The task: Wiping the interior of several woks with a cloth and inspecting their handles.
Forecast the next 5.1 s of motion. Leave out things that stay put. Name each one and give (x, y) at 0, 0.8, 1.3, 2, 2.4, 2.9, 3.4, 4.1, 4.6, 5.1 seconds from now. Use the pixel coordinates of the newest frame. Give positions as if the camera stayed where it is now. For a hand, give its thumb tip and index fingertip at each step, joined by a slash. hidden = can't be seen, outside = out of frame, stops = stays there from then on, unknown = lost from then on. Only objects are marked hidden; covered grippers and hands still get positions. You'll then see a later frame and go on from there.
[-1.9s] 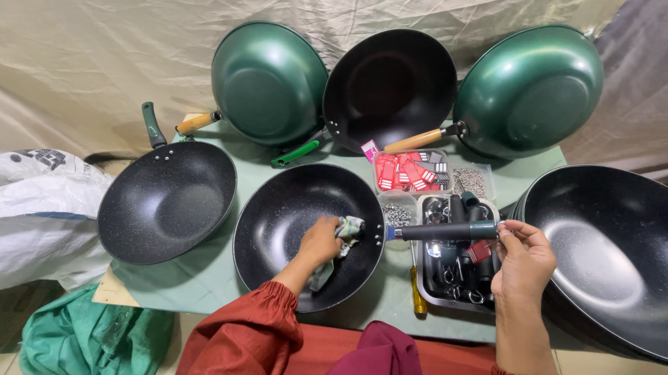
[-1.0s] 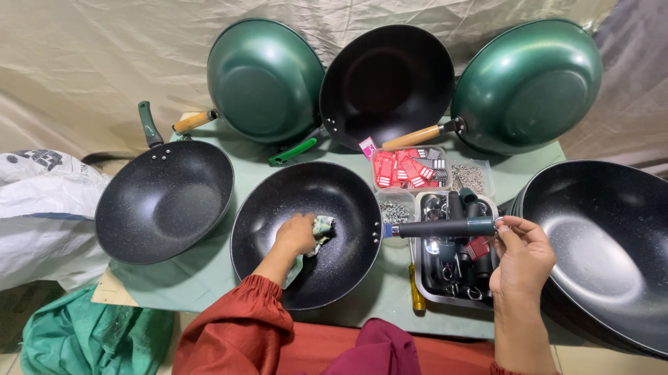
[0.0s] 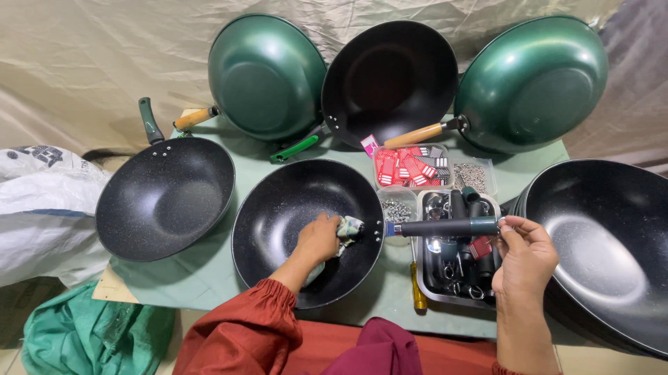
small pale patterned cloth: (345, 231) (327, 256) (348, 226) (309, 257) (330, 261) (353, 255) (361, 249) (388, 243) (399, 251) (402, 249)
left hand: (336, 237)/(338, 225) (323, 262)/(321, 252) (338, 234)/(341, 217) (298, 258)/(298, 258) (333, 268)/(327, 251) (355, 260)/(350, 234) (361, 256)/(356, 246) (381, 252)/(387, 237) (390, 266)/(392, 242) (388, 263)/(389, 240)

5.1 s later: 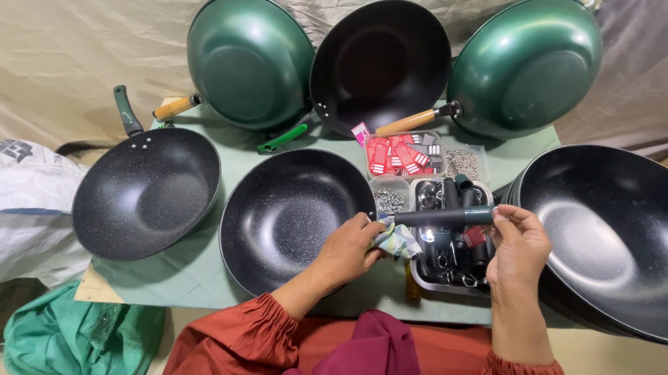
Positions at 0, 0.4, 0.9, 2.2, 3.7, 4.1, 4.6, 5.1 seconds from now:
small pale patterned cloth: (396, 240) (391, 226) (391, 208) (425, 209) (400, 212) (395, 216) (392, 215) (389, 213)
left hand: (381, 255)/(382, 231) (381, 240)/(381, 217) (378, 222)/(380, 202) (410, 227)/(411, 207) (386, 230)/(385, 210) (381, 230)/(383, 212) (376, 231)/(377, 211) (375, 231)/(374, 211)

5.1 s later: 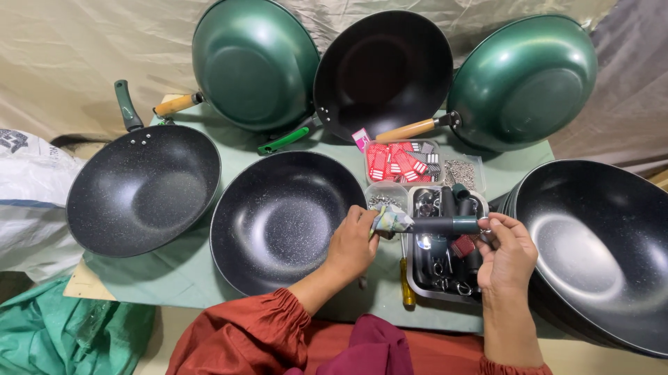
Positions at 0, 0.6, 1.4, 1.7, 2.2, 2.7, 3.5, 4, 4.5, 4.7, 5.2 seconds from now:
green wok with black speckled interior and dark handle: (289, 225) (290, 225) (289, 227) (289, 227) (287, 226) (287, 228) (281, 227) (277, 235) (275, 233) (285, 228) (308, 193)
small pale patterned cloth: (391, 220) (389, 226) (388, 231) (387, 239) (378, 253) (373, 261) (347, 275) (356, 274) (369, 235) (381, 211) (397, 148)
left hand: (376, 237)/(376, 217) (373, 244)/(372, 221) (369, 256)/(369, 235) (364, 263)/(366, 241) (359, 271)/(362, 246) (349, 283)/(355, 252) (328, 275)/(335, 265) (329, 261)/(338, 259) (330, 236)/(351, 203) (363, 224)/(371, 185) (388, 160)/(390, 130)
right hand: (491, 220)/(492, 214) (492, 220)/(493, 213) (491, 219)/(492, 214) (492, 220)/(492, 214) (490, 220)/(491, 213) (493, 221)/(494, 216) (490, 214)/(494, 213) (506, 213)/(512, 214) (502, 212)/(501, 210) (501, 211)/(498, 213) (499, 205)/(503, 211)

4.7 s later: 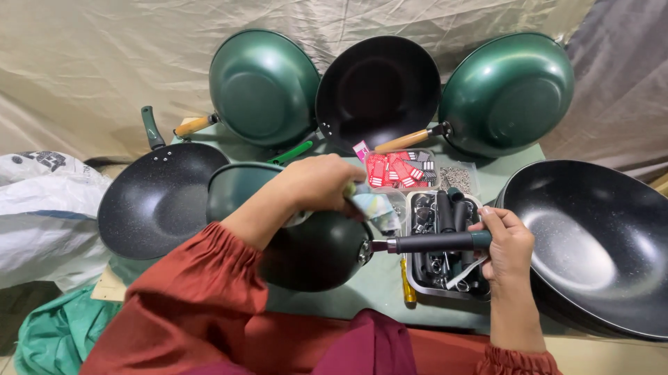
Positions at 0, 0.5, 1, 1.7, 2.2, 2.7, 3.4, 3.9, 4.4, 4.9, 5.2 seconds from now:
green wok with black speckled interior and dark handle: (290, 227) (311, 199) (308, 239) (313, 242) (315, 243) (312, 241) (313, 242) (324, 244) stops
small pale patterned cloth: (374, 208) (391, 156) (381, 168) (332, 218) (291, 193) (297, 222) (271, 202) (305, 222) (347, 185) (280, 191) (262, 218)
left hand: (358, 219)/(365, 185) (383, 167)/(384, 141) (372, 177)/(375, 157) (340, 245)/(336, 212) (291, 203)/(288, 185) (306, 244)/(294, 217) (272, 213)/(265, 196) (315, 245)/(302, 215) (351, 189)/(354, 177) (279, 189)/(278, 190) (264, 224)/(254, 219)
right hand: (486, 208)/(484, 210) (485, 202)/(490, 208) (474, 208)/(487, 210) (480, 209)/(493, 207) (469, 207)/(491, 199) (464, 205)/(488, 200) (462, 206)/(489, 196) (484, 210)/(516, 197) (485, 210)/(517, 194) (474, 203)/(508, 193) (475, 203)/(508, 192)

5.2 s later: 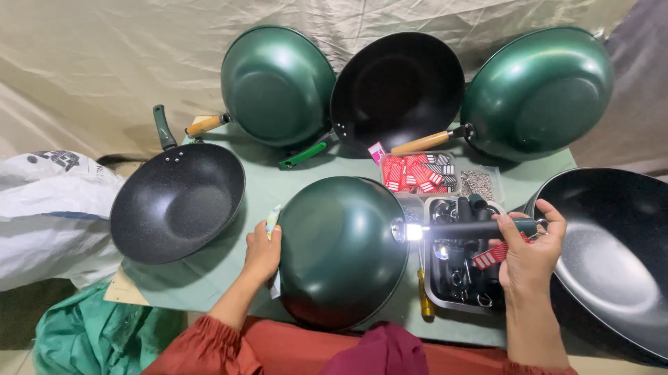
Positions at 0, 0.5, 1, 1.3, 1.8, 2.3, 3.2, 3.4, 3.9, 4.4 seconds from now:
small pale patterned cloth: (273, 222) (324, 248) (363, 202) (336, 184) (286, 208) (293, 229) (322, 225) (320, 227) (346, 234) (338, 223)
left hand: (275, 228)/(265, 222) (332, 275)/(322, 242) (368, 221)/(365, 192) (340, 196)/(335, 177) (290, 215)/(280, 204) (299, 249)/(287, 226) (329, 245)/(320, 217) (326, 248)/(316, 219) (343, 258)/(343, 228) (343, 248)/(337, 216)
right hand: (502, 214)/(540, 204) (505, 215)/(540, 206) (505, 216)/(535, 203) (500, 217)/(528, 205) (498, 217)/(529, 207) (497, 216)/(527, 206) (501, 219)/(528, 210) stops

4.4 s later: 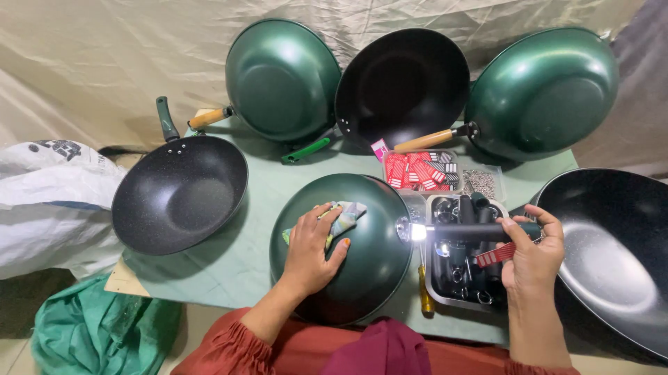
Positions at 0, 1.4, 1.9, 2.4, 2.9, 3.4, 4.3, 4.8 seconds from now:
small pale patterned cloth: (341, 218) (326, 188) (276, 215) (323, 244) (379, 214) (349, 172) (273, 211) (273, 213)
left hand: (346, 242)/(340, 210) (324, 201)/(324, 183) (277, 224)/(269, 215) (325, 268)/(320, 239) (390, 242)/(396, 219) (352, 173)/(349, 169) (271, 215)/(268, 215) (272, 218)/(268, 213)
right hand: (505, 219)/(529, 209) (506, 219)/(527, 210) (504, 219)/(525, 210) (504, 220)/(525, 210) (506, 218)/(525, 206) (503, 217)/(518, 209) (499, 211)/(515, 205) (499, 211)/(516, 204)

